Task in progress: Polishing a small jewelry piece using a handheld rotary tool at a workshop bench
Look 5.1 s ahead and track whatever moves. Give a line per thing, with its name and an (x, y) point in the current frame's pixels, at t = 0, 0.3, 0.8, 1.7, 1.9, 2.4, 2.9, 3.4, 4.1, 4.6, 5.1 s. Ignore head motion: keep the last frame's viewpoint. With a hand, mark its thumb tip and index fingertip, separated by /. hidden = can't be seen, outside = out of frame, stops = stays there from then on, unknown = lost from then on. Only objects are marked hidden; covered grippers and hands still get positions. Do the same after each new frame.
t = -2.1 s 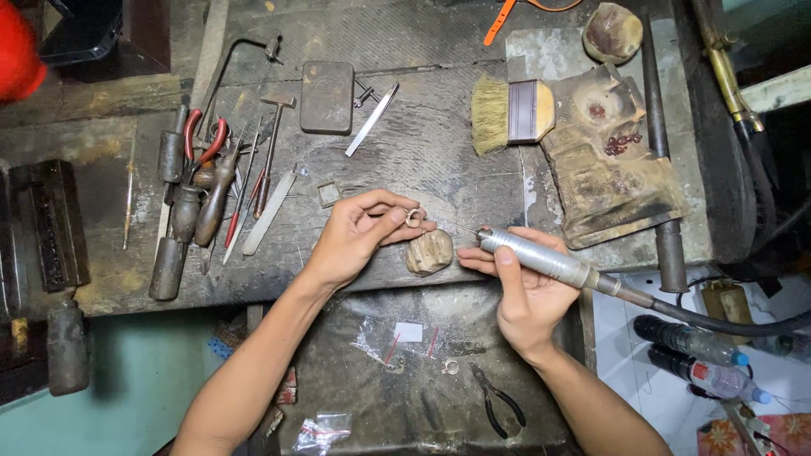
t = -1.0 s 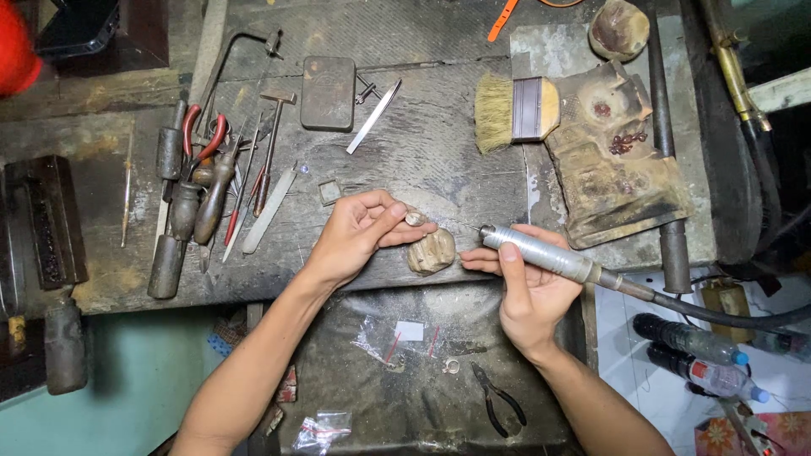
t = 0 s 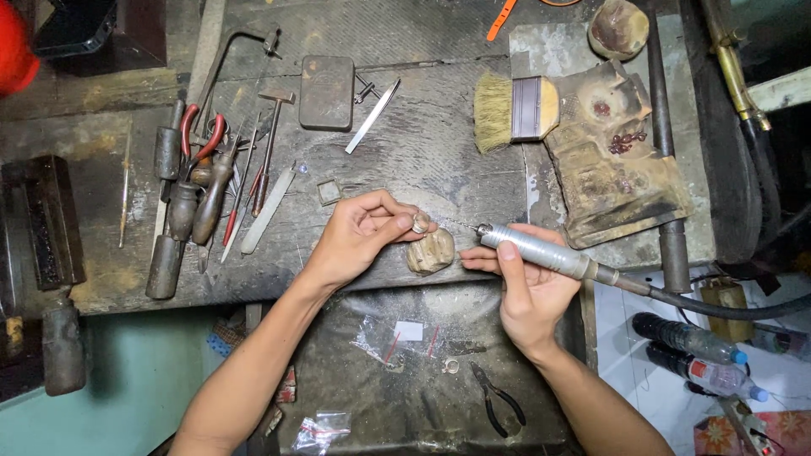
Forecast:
silver rotary tool handpiece: (539, 252) (539, 252) (542, 247) (524, 259) (521, 262) (520, 263) (514, 260) stops
left hand: (410, 219)/(414, 217) (411, 224)/(417, 214) (420, 239)/(426, 214) (422, 237)/(432, 225) (423, 236)/(430, 224) (424, 237)/(430, 229) stops
right hand: (501, 247)/(509, 226) (501, 245)/(511, 227) (525, 244)/(543, 222) (498, 248)/(523, 242) (491, 249)/(517, 245) (488, 251)/(516, 249) (476, 246)/(505, 242) (473, 246)/(487, 237) (462, 245)/(478, 236) stops

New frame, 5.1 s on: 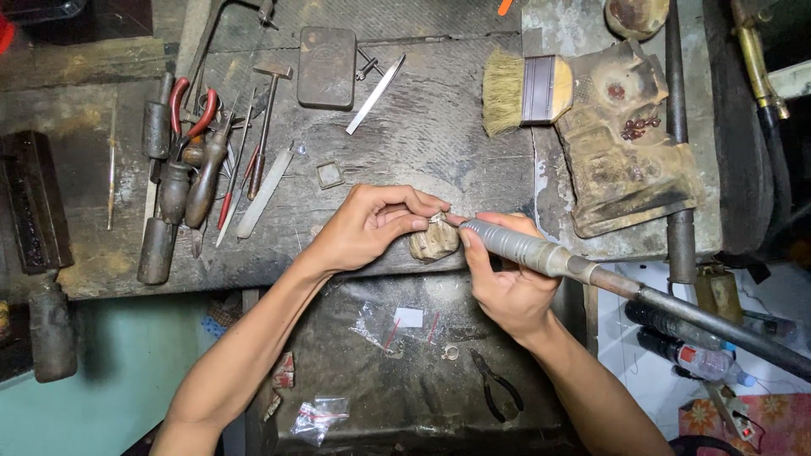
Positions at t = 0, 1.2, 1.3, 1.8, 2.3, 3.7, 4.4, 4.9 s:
silver rotary tool handpiece: (517, 247) (559, 237) (553, 239) (546, 249) (553, 249) (532, 245) stops
left hand: (429, 223)/(436, 216) (427, 221)/(438, 203) (427, 222)/(439, 206) (423, 196)/(441, 199) (439, 190)/(460, 197) (434, 221)/(438, 215) stops
right hand: (465, 228)/(483, 223) (536, 234)/(555, 221) (517, 234)/(538, 218) (518, 238)/(533, 226) (525, 236)/(537, 225) (485, 234)/(501, 221) (480, 234)/(493, 222) (476, 233)/(488, 219)

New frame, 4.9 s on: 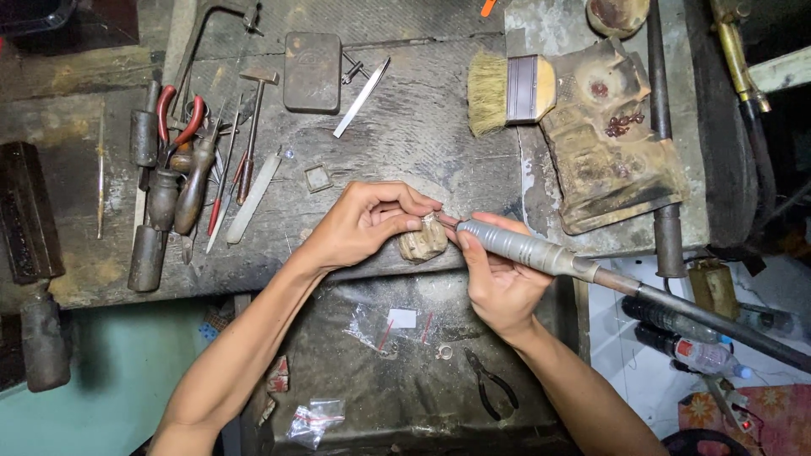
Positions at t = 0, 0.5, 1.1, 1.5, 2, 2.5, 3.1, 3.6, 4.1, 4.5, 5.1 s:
small silver ring: (430, 218) (428, 216) (428, 215) (428, 215) (427, 215) (428, 215) (428, 218) (428, 216) (426, 213) (417, 202) (416, 202)
silver rotary tool handpiece: (516, 247) (519, 246) (518, 249) (516, 249) (516, 250) (513, 249) (509, 251) (526, 259) (534, 253) (538, 236) (534, 233)
left hand: (424, 223)/(428, 215) (421, 221)/(426, 213) (420, 220)/(426, 211) (421, 221)/(426, 211) (420, 221)/(427, 212) (420, 222)/(426, 216) (422, 224)/(428, 217) (418, 221)/(425, 214) (418, 218)/(425, 208) (410, 192)/(409, 205) (411, 191)/(408, 203)
right hand: (463, 233)/(475, 219) (468, 228)/(478, 216) (472, 232)/(486, 221) (471, 233)/(483, 223) (469, 232)/(482, 223) (464, 233)/(480, 222) (455, 236)/(472, 223) (485, 242)/(499, 231) (482, 237)/(493, 218) (494, 226)/(501, 205) (493, 225)/(501, 205)

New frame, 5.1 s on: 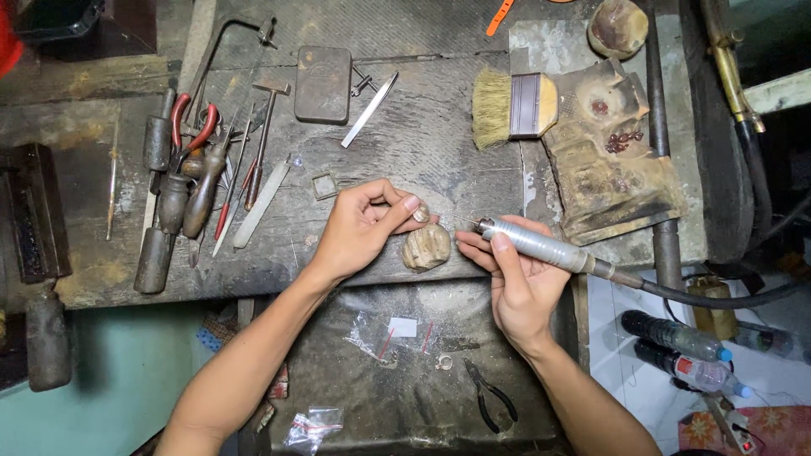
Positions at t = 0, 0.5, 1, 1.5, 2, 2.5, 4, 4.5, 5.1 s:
small silver ring: (421, 213) (424, 217) (430, 225) stops
silver rotary tool handpiece: (536, 246) (526, 237) (522, 252) (520, 249) (519, 247) (520, 252) (513, 260) (508, 257) (524, 263)
left hand: (416, 202)/(413, 213) (415, 212)/(417, 205) (423, 232)/(430, 221) (425, 234)/(430, 226) (426, 233)/(429, 229) (426, 234)/(426, 229) (426, 237)/(426, 230) (428, 236)/(428, 231) (425, 232)/(430, 224)
right hand: (496, 237)/(504, 217) (513, 236)/(515, 220) (503, 242)/(508, 229) (486, 235)/(500, 226) (477, 234)/(485, 227) (486, 239)/(494, 227) (473, 241)/(489, 236) (460, 241)/(475, 236) (482, 243)/(495, 238)

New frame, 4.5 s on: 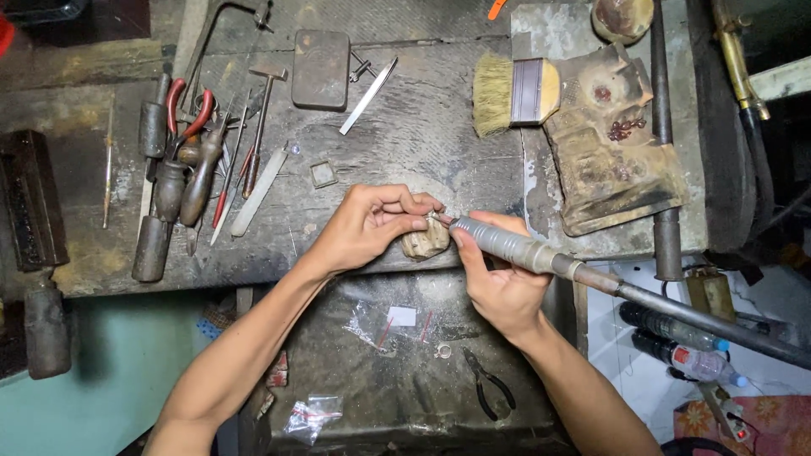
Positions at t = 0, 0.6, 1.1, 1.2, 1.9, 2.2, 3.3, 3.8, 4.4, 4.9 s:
small silver ring: (432, 217) (431, 214) (430, 214) (429, 214) (418, 202) (417, 201) (408, 224) (401, 282) (400, 285) (402, 297)
silver rotary tool handpiece: (507, 246) (526, 252) (521, 249) (525, 250) (533, 246) (533, 244) (511, 205) stops
wide paintbrush with wooden handle: (518, 92) (518, 92) (518, 92) (518, 92) (518, 92) (518, 92) (518, 92) (518, 96) (493, 108) (510, 258)
left hand: (427, 224)/(427, 219) (424, 220)/(429, 212) (424, 220)/(430, 210) (424, 221)/(431, 207) (408, 192)/(416, 189) (409, 191)/(413, 196) (409, 234)/(406, 185) (394, 278)/(408, 265) (393, 287)/(409, 268) (397, 299)/(405, 282)
right hand: (459, 229)/(474, 224) (481, 231)/(495, 226) (484, 231)/(496, 224) (490, 233)/(504, 223) (497, 229)/(506, 217) (493, 230)/(507, 217) (516, 240)/(505, 213) (508, 117)/(549, 51) (502, 126)/(547, 76) (527, 266)/(568, 256)

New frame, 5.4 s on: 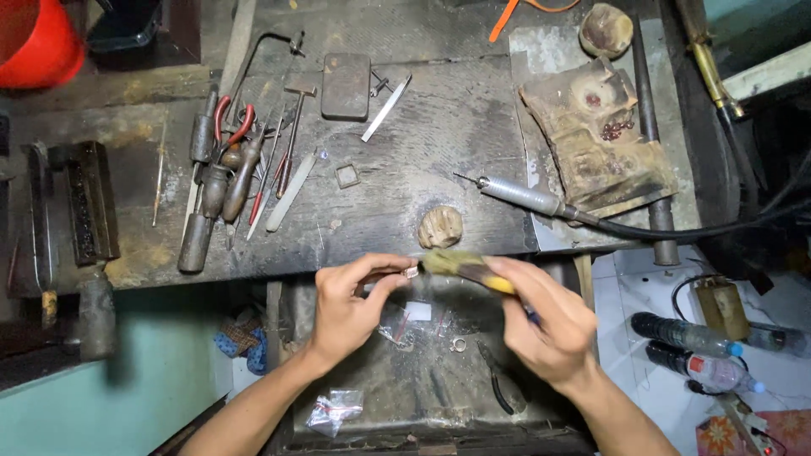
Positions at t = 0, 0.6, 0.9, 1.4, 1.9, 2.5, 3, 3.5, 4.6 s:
silver rotary tool handpiece: (521, 196) (521, 196) (521, 196) (521, 196) (516, 186) (510, 173) (519, 112) (513, 108) (513, 108)
wide paintbrush with wooden handle: (475, 270) (471, 282) (448, 275) (563, 158) (438, 142) (526, 154) (560, 114) (498, 155) (490, 228)
left hand: (407, 275)/(410, 262) (413, 287)/(405, 264) (407, 285)/(400, 267) (412, 281)/(397, 261) (414, 282)/(406, 261) (415, 285)/(409, 271) (417, 288)/(411, 272) (419, 292)/(414, 278) (422, 295)/(414, 271)
right hand: (518, 292)/(501, 267) (516, 295)/(508, 275) (484, 288)/(478, 270) (578, 167)/(587, 163) (460, 153)/(432, 136) (543, 178)/(537, 144) (562, 131)/(572, 110) (560, 164)/(504, 139) (532, 243)/(475, 226)

